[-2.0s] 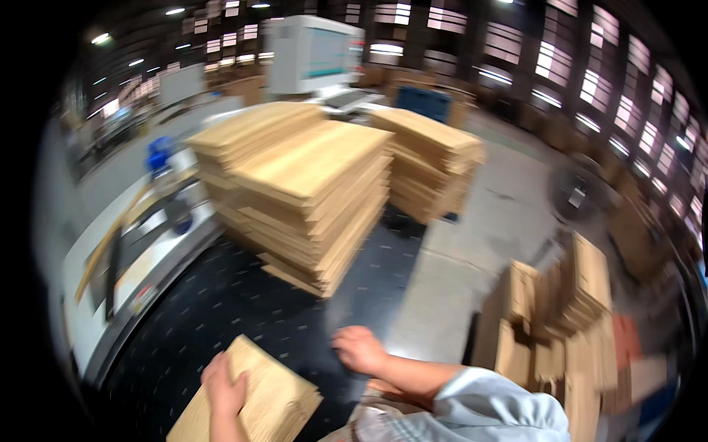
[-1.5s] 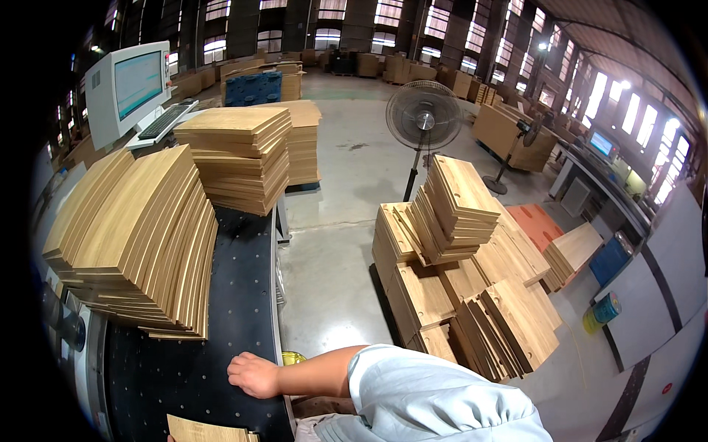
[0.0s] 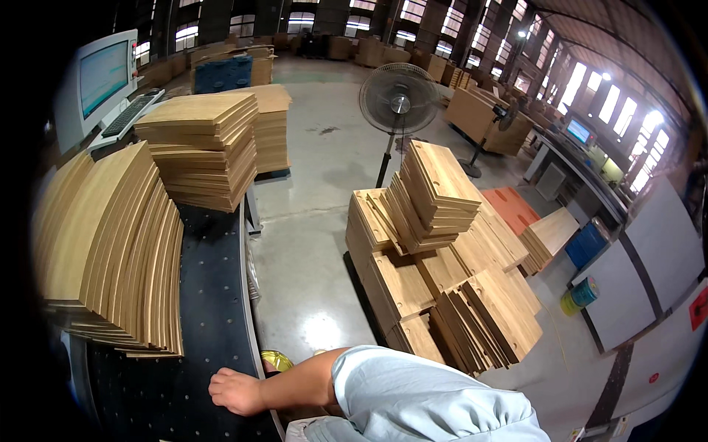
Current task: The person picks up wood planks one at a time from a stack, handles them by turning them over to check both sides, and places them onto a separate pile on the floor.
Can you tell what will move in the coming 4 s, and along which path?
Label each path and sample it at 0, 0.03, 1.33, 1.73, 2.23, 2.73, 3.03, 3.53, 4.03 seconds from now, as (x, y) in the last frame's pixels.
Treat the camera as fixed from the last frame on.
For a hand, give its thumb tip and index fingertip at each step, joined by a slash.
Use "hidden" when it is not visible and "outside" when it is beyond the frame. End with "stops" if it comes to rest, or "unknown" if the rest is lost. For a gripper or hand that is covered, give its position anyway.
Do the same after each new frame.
right hand: (227, 405)/(224, 404) (227, 406)/(224, 404) (227, 407)/(223, 404) (233, 398)/(226, 395) (235, 391)/(228, 388) stops

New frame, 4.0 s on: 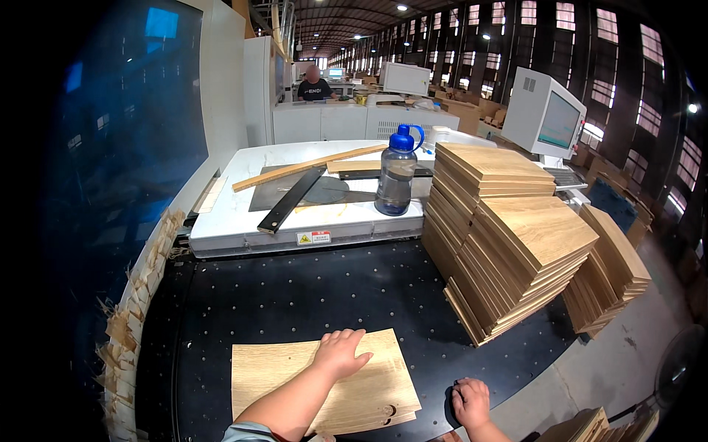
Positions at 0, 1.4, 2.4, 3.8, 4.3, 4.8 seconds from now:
wood plank with drilled holes: hidden hidden (314, 270) (314, 270) (314, 271) (309, 300)
right hand: (454, 393)/(456, 390) (456, 393)/(458, 389) (447, 388)/(448, 385) (380, 296)/(393, 275) (373, 287)/(386, 276) (394, 297)/(398, 289)

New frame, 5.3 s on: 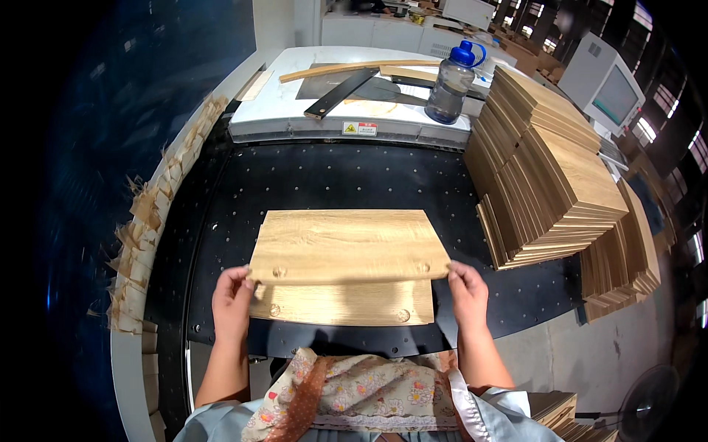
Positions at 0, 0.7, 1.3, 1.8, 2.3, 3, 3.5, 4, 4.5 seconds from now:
wood plank with drilled holes: (347, 245) (346, 261) (339, 279) stops
plain wood plank: (577, 172) (577, 172) (577, 172) (577, 172) (578, 171) (579, 183) (566, 214) (486, 200) (440, 223)
left hand: (250, 280)/(248, 270) (276, 280)/(268, 257) (311, 321)/(323, 290) (336, 320)/(350, 291) (341, 332)/(345, 292) (329, 307)/(344, 297) (338, 332)/(342, 294) (342, 237)/(364, 211) (253, 205)/(275, 194)
right hand: (451, 274)/(450, 268) (423, 289)/(426, 276) (478, 173)/(492, 142) (524, 264)/(524, 241) (564, 194)/(581, 183) (601, 211)/(595, 226) (601, 240)/(592, 225) (489, 263)/(498, 224) (447, 281)/(445, 242)

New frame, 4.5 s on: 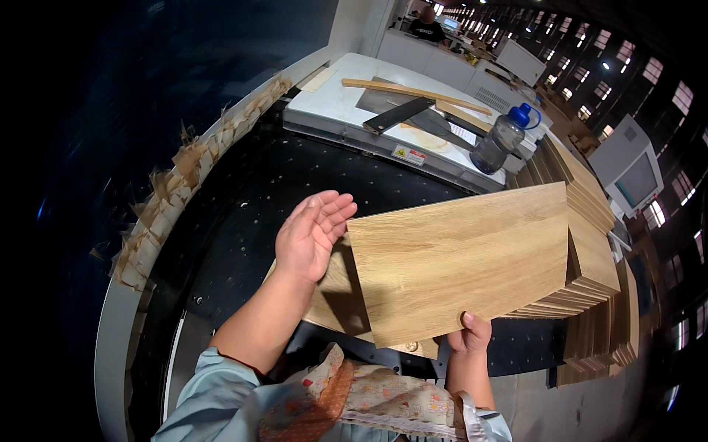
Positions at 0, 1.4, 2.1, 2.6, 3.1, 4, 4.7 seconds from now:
plain wood plank: (465, 263) (429, 261) (445, 228) (425, 236) (416, 216) (334, 176) (313, 160)
left hand: (311, 199)/(334, 195) (287, 215)/(281, 191) (300, 232)/(316, 216) (300, 223)/(317, 219) (318, 240)/(338, 231) (317, 181)/(319, 184) (338, 169)/(334, 173)
right hand: (466, 316)/(470, 281) (459, 292)/(455, 270) (479, 287)/(467, 262) (437, 298)/(432, 280) (436, 283)/(434, 262) (500, 334)/(501, 326) (474, 358)/(479, 352)

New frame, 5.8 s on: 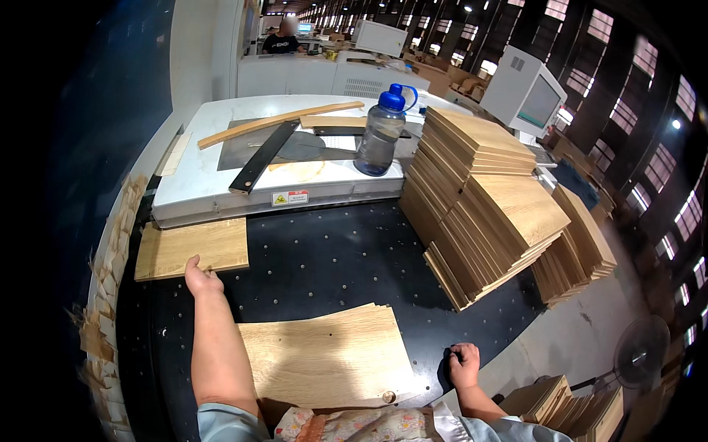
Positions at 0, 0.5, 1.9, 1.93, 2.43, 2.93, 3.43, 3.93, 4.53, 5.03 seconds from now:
small stack of drilled wood planks: (323, 362) (323, 362) (331, 375) (337, 376) (399, 387) (381, 360) (355, 360) (344, 348) (454, 409) (539, 437)
wood plank with drilled holes: (323, 358) (323, 358) (330, 371) (336, 372) (398, 383) (380, 381) (355, 385) (342, 375) (457, 409) (542, 436)
left hand: (195, 254)/(198, 254) (194, 254)/(196, 253) (250, 374)/(249, 359) (257, 374)/(255, 359) (335, 373)/(330, 353) (292, 383)/(284, 337) (274, 397)/(259, 353) (249, 371)/(240, 345) (412, 345)/(403, 342) (519, 374)/(515, 373)
right hand: (454, 355)/(455, 351) (454, 357)/(454, 353) (418, 372)/(413, 360) (424, 375)/(419, 364) (471, 386)/(457, 381) (463, 380)/(465, 332) (431, 379)/(429, 343) (421, 381)/(428, 336) outside/(487, 430) outside

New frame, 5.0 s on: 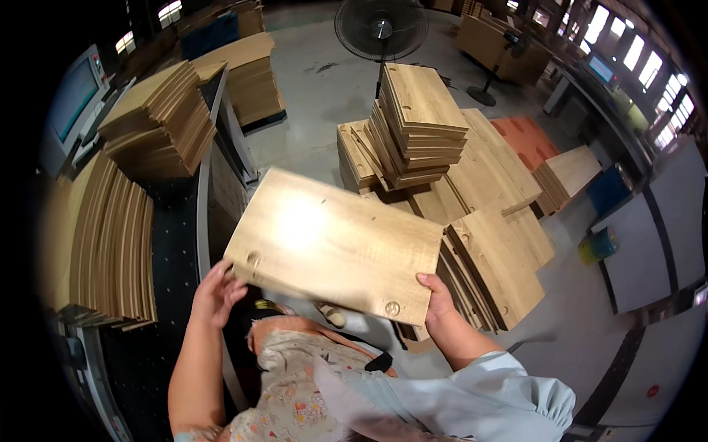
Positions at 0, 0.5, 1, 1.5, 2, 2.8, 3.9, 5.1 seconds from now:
small stack of drilled wood planks: (335, 248) (483, 228) (509, 262) (487, 274) hidden hidden hidden hidden
wood plank with drilled holes: (335, 244) (488, 222) (516, 257) (496, 272) hidden hidden hidden hidden
plain wood plank: (77, 227) (77, 227) (77, 227) (77, 227) (79, 226) (97, 225) (153, 334) (200, 418)
left hand: (221, 272)/(232, 260) (235, 352)/(229, 343) (235, 346)/(229, 339) (245, 387)/(241, 384) outside outside outside outside
right hand: (419, 277)/(404, 263) (533, 260)/(527, 251) (548, 295)/(546, 294) (295, 312)/(289, 305) (82, 296)/(71, 273) (94, 252)/(100, 260) (179, 379)/(161, 356) (220, 426)/(196, 414)

